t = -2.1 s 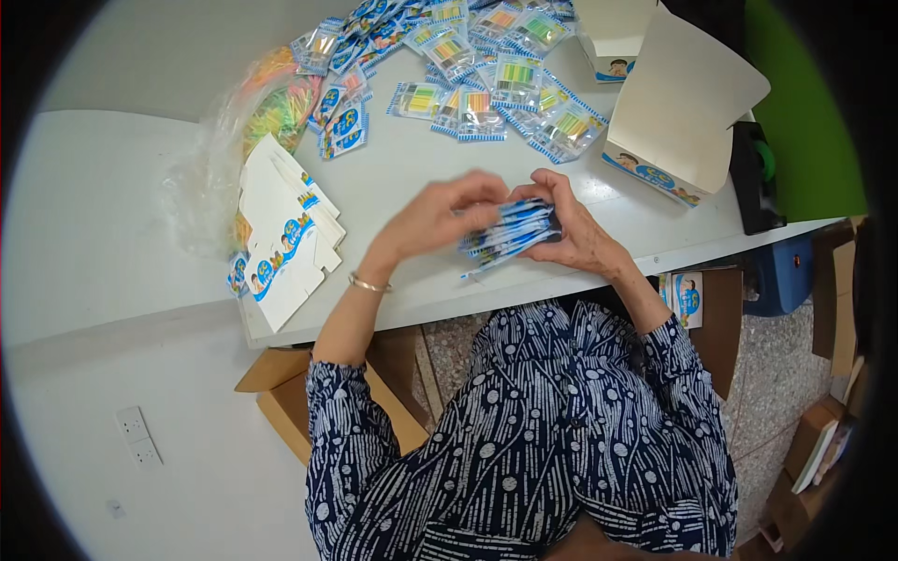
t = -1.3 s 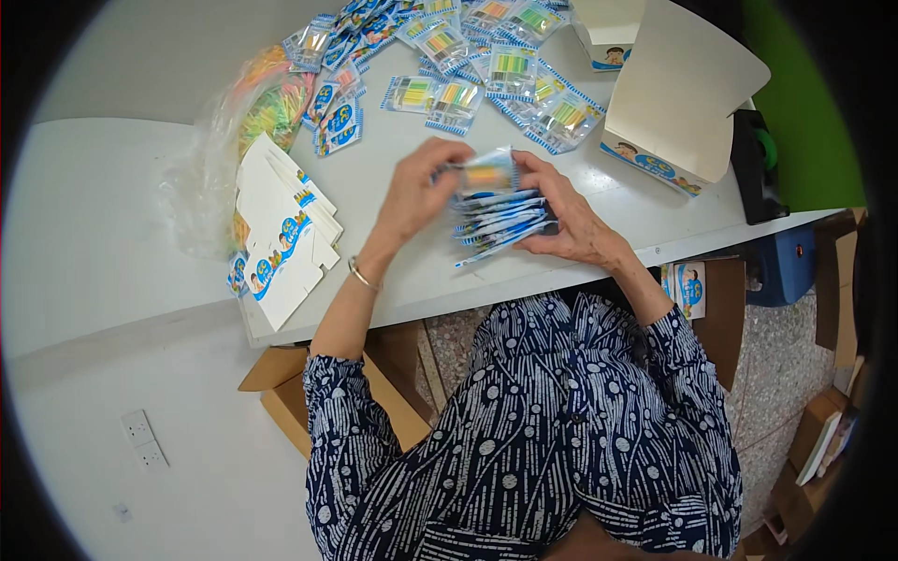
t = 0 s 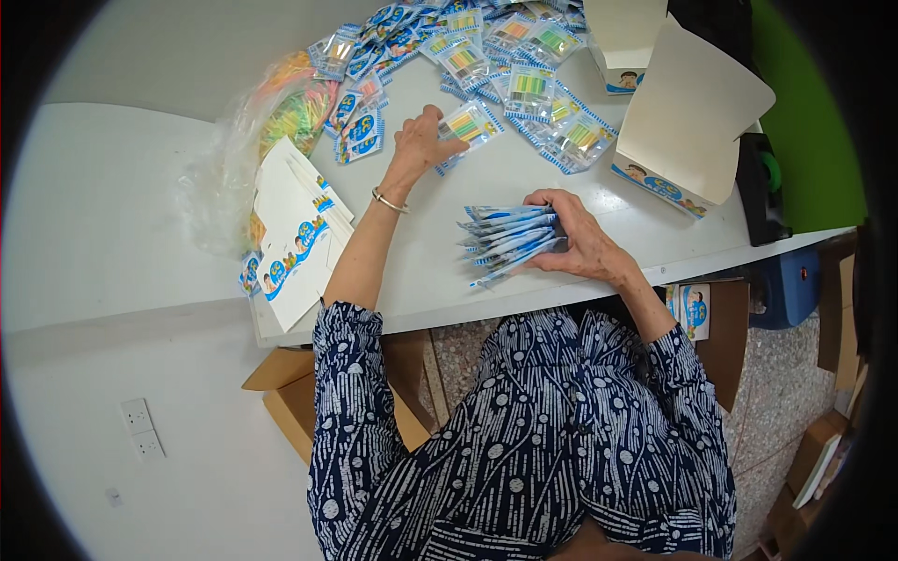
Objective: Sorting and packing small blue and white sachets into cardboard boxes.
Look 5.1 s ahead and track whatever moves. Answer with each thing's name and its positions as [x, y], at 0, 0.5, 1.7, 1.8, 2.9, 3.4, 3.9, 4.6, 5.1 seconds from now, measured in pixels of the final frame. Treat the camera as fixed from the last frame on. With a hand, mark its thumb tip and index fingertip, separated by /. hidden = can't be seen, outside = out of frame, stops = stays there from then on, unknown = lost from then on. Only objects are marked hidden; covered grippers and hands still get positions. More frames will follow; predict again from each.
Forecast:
small bunch of sachets with colored sticks: [467, 130] [487, 73] [596, 137] [593, 133] [510, 152] [511, 155] [509, 156] [525, 160] [500, 155]
left hand: [465, 144]/[438, 123] [500, 86]/[481, 75] [578, 140]/[568, 114] [574, 135]/[564, 108] [490, 152]/[487, 108] [489, 172]/[480, 155] [480, 143]/[462, 119] [514, 152]/[501, 147] [490, 171]/[474, 144]

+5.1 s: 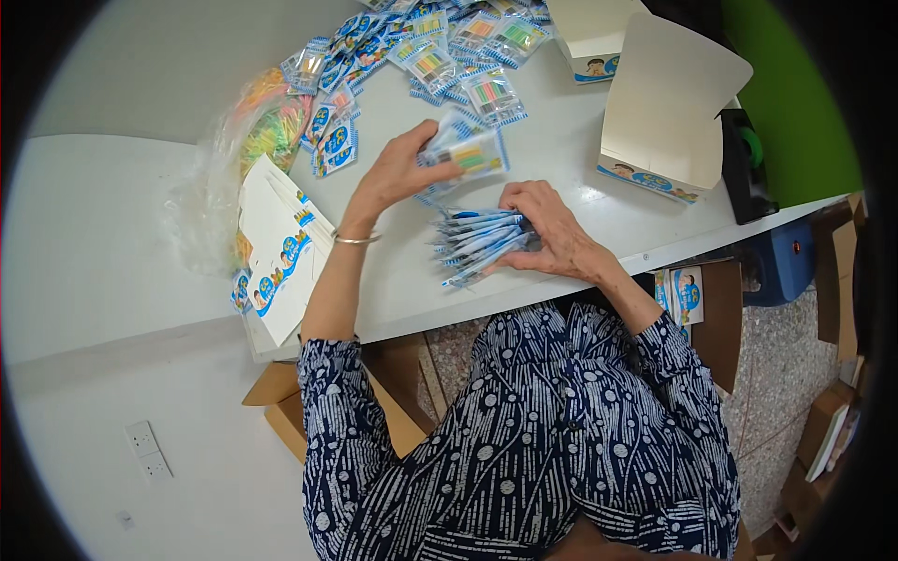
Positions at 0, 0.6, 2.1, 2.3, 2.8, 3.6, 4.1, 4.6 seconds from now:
stack of blue and white sachets: [483, 243] [481, 235] [504, 220] [514, 214] [483, 200] [583, 135] [573, 144] [560, 135]
open white cardboard display box: [661, 139] [661, 139] [661, 139] [661, 139] [650, 130] [576, 124] [570, 130] [572, 123]
left hand: [464, 173]/[446, 146] [413, 189]/[443, 176] [501, 257]/[498, 173] [500, 254]/[500, 177] [493, 232]/[463, 168] [590, 178]/[537, 115] [566, 160]/[566, 132] [584, 172]/[590, 142]
right hand: [507, 264]/[501, 206] [511, 276]/[517, 173] [505, 273]/[518, 168] [515, 263]/[527, 168] [704, 152]/[700, 147] [596, 168]/[607, 190] [604, 166]/[614, 195] [607, 163]/[618, 186]

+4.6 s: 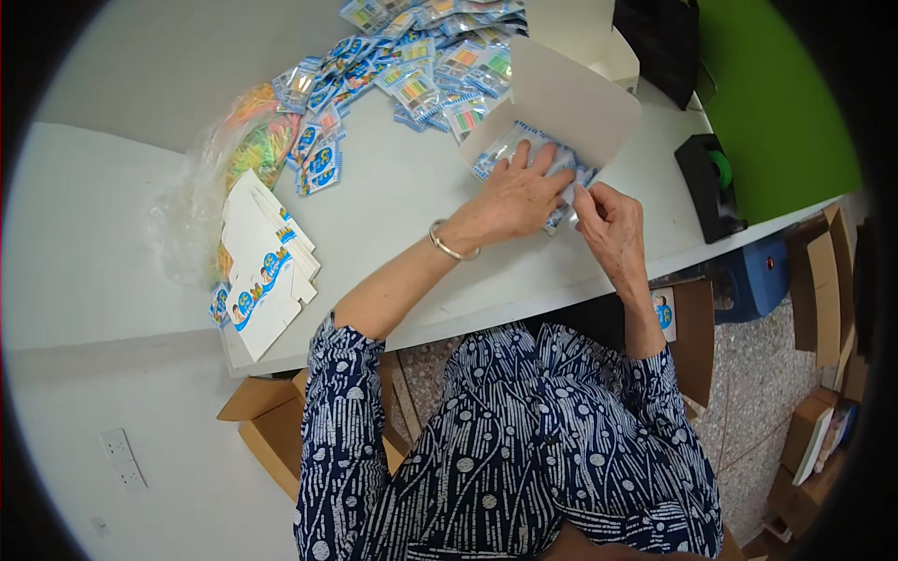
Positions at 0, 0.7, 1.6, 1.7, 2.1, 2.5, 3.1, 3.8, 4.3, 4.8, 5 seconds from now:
stack of blue and white sachets: [536, 163] [581, 151] [556, 138] stops
open white cardboard display box: [547, 151] [592, 138] [564, 127] stops
stack of blue and white sachets: hidden [415, 84] [439, 218] [446, 225] [451, 211] [487, 197] [494, 195] stops
green and orange sachet bunch: hidden hidden [409, 159] [409, 159] [409, 159] [411, 160] [415, 149] [433, 171] hidden hidden hidden
left hand: [557, 198]/[564, 169] [441, 107]/[388, 88] [430, 239]/[417, 193] [437, 249]/[423, 202] [457, 222]/[440, 188] [399, 180]/[386, 147] [411, 153]/[410, 151] [422, 161]/[413, 153] [480, 176]/[472, 158] [486, 128]/[425, 93] [457, 132]/[406, 98]
right hand: [580, 190]/[590, 212] [647, 162]/[642, 185] [470, 206]/[474, 206] [463, 215]/[461, 212] [466, 221]/[461, 219] [494, 203]/[492, 198] [497, 198]/[493, 194] [497, 194]/[495, 193] [503, 189]/[502, 195] [502, 191]/[502, 190] [496, 192]/[496, 192]

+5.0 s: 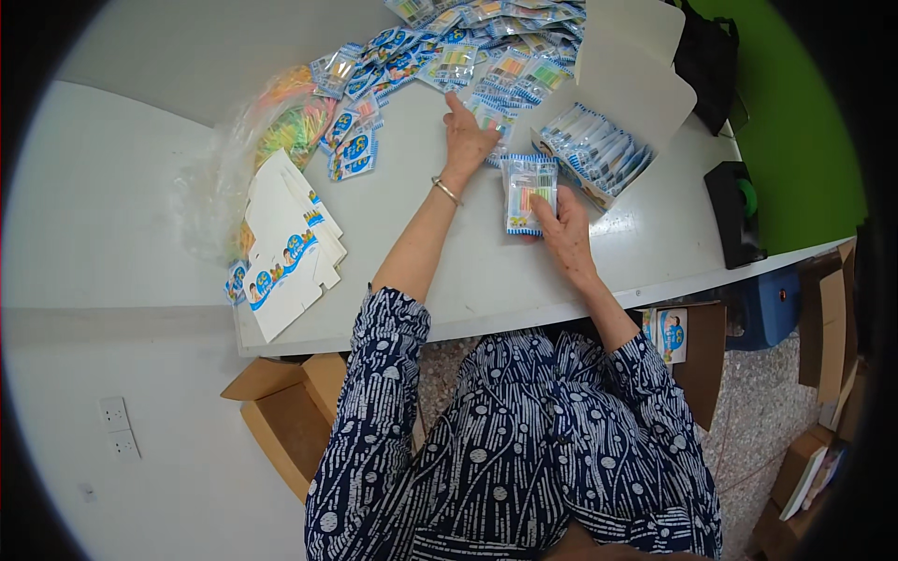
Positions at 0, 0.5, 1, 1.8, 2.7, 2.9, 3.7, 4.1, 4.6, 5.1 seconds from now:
yellow and red sachet bunch: [492, 126] [512, 182] hidden hidden hidden hidden hidden hidden hidden hidden
small bunch of blue logo sachets: [352, 154] [352, 154] [352, 154] [456, 205] [467, 208] [468, 204] [468, 212] [465, 201] [445, 173] [445, 177]
single blue logo sachet: hidden hidden [347, 122] [438, 161] [437, 169] stops
left hand: [498, 133]/[451, 93] [518, 185]/[512, 170] [477, 159]/[468, 145] [455, 217]/[441, 174] [451, 233]/[455, 206] [460, 237]/[454, 203] [450, 219]/[446, 206] [448, 205]/[444, 189] [437, 172]/[427, 157] [445, 189]/[424, 162]

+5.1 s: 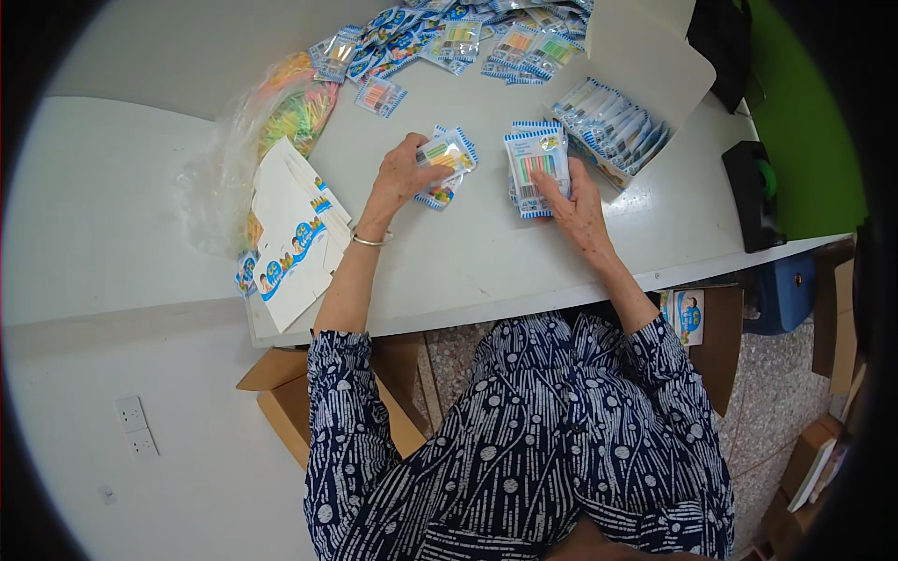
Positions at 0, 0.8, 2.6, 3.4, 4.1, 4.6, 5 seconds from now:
stack of blue and white sachets: [539, 170] [536, 169] [513, 181] [511, 180] [511, 177] [519, 198] [519, 198]
small bunch of blue logo sachets: [446, 161] [454, 158] [492, 161] hidden hidden hidden hidden
left hand: [448, 172]/[425, 145] [453, 172]/[436, 165] [508, 187]/[491, 142] [498, 182]/[487, 140] [505, 195]/[490, 137] [507, 207]/[501, 154] [512, 215]/[510, 173]
right hand: [534, 172]/[541, 171] [534, 170]/[540, 170] [531, 205]/[553, 144] [532, 199]/[537, 148] [529, 205]/[531, 129] [541, 222]/[538, 155] [533, 228]/[538, 140]

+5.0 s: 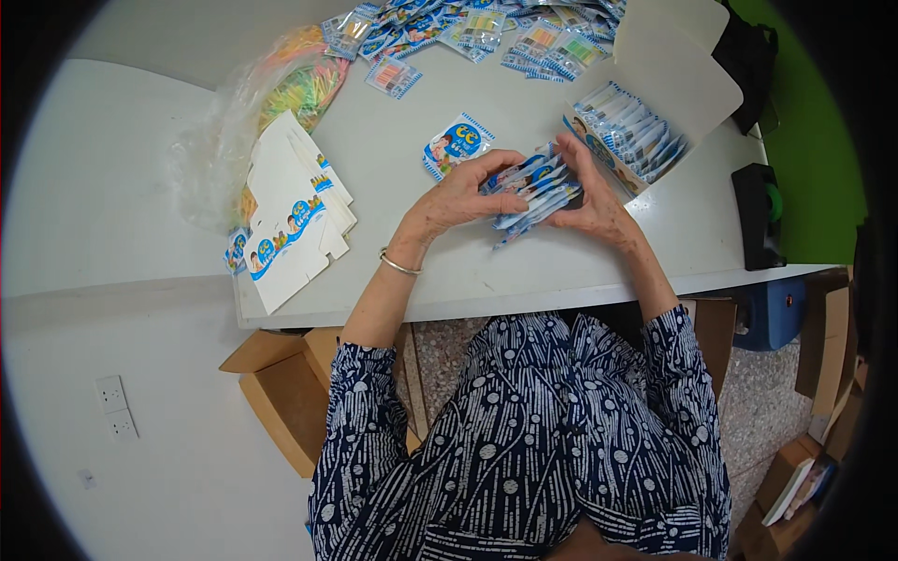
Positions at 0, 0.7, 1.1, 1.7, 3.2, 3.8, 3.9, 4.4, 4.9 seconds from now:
stack of blue and white sachets: [533, 191] [528, 192] [532, 192] [535, 197] [537, 199] [535, 204] [532, 208] [536, 211] [529, 204]
single blue logo sachet: [457, 146] [457, 146] [457, 146] [457, 146] [457, 146] [457, 146] [454, 143] [498, 160] [510, 174]
left hand: [526, 207]/[527, 165] [518, 252]/[512, 210] [504, 243]/[521, 215] [524, 239]/[524, 193] [526, 243]/[524, 212] [503, 211]/[480, 168] [465, 162]/[438, 131] [486, 156]/[493, 144] [500, 168]/[506, 159]
right hand: [545, 223]/[556, 136] [543, 227]/[555, 138] [543, 240]/[557, 137] [542, 252]/[555, 140] [550, 240]/[550, 159] [549, 240]/[546, 173] [549, 241]/[543, 179] [545, 243]/[545, 180] [544, 245]/[543, 170]

